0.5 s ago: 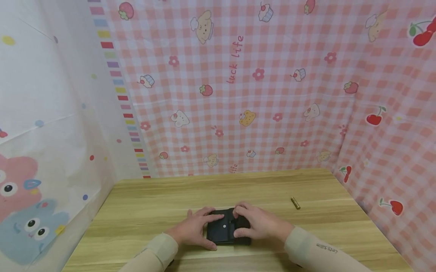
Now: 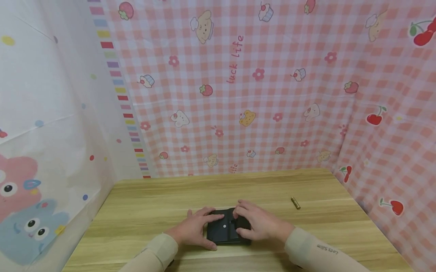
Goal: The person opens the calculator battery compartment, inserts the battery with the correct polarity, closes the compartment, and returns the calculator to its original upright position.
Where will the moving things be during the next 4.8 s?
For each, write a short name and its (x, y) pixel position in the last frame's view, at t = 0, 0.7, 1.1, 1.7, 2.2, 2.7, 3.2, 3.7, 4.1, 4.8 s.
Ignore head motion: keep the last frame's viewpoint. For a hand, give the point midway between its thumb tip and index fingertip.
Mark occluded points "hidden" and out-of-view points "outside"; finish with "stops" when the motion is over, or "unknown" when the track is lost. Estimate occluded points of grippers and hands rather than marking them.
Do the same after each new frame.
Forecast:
small black battery cover: (236, 224) (236, 221) (245, 198) (272, 177) (279, 177) (283, 177) (290, 178) (302, 183) (306, 189) hidden
right hand: (234, 220) (233, 217) (240, 199) (263, 177) (270, 175) (273, 174) (280, 176) (293, 182) (299, 189) (304, 195)

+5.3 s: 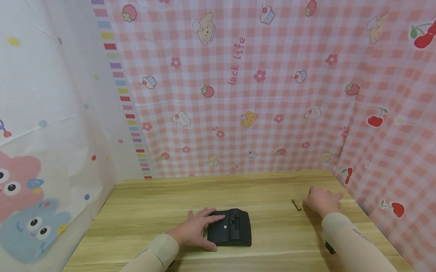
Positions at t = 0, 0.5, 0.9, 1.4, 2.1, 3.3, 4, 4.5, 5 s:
right hand: (305, 196) (305, 196) (305, 196) (304, 191) (298, 191) (288, 194) stops

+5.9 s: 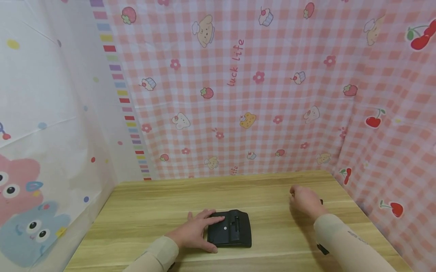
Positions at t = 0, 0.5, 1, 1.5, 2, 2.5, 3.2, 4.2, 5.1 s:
gold cylindrical battery: hidden (286, 193) (281, 184) (276, 181) (265, 183) (250, 196) (238, 213) (238, 222) (237, 223)
right hand: (287, 193) (280, 186) (278, 177) (275, 175) (264, 177) (248, 188) (237, 206) (236, 213) (233, 215)

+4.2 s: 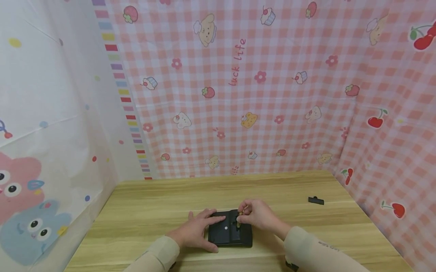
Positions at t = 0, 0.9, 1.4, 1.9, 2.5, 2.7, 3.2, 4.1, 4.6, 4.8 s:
right hand: (236, 213) (234, 215) (232, 214) (232, 217) (234, 223) stops

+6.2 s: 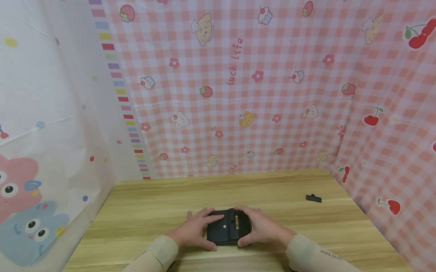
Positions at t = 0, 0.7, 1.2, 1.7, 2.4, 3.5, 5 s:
right hand: (234, 221) (233, 218) (238, 215) (256, 204) (290, 186) (306, 188) (305, 194)

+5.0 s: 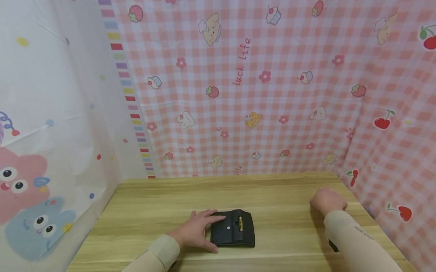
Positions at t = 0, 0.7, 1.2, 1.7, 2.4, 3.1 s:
small black battery cover: hidden hidden hidden (308, 190) (307, 191) (295, 191)
right hand: (311, 197) (313, 197) (307, 190) (302, 189) (301, 191) (286, 191)

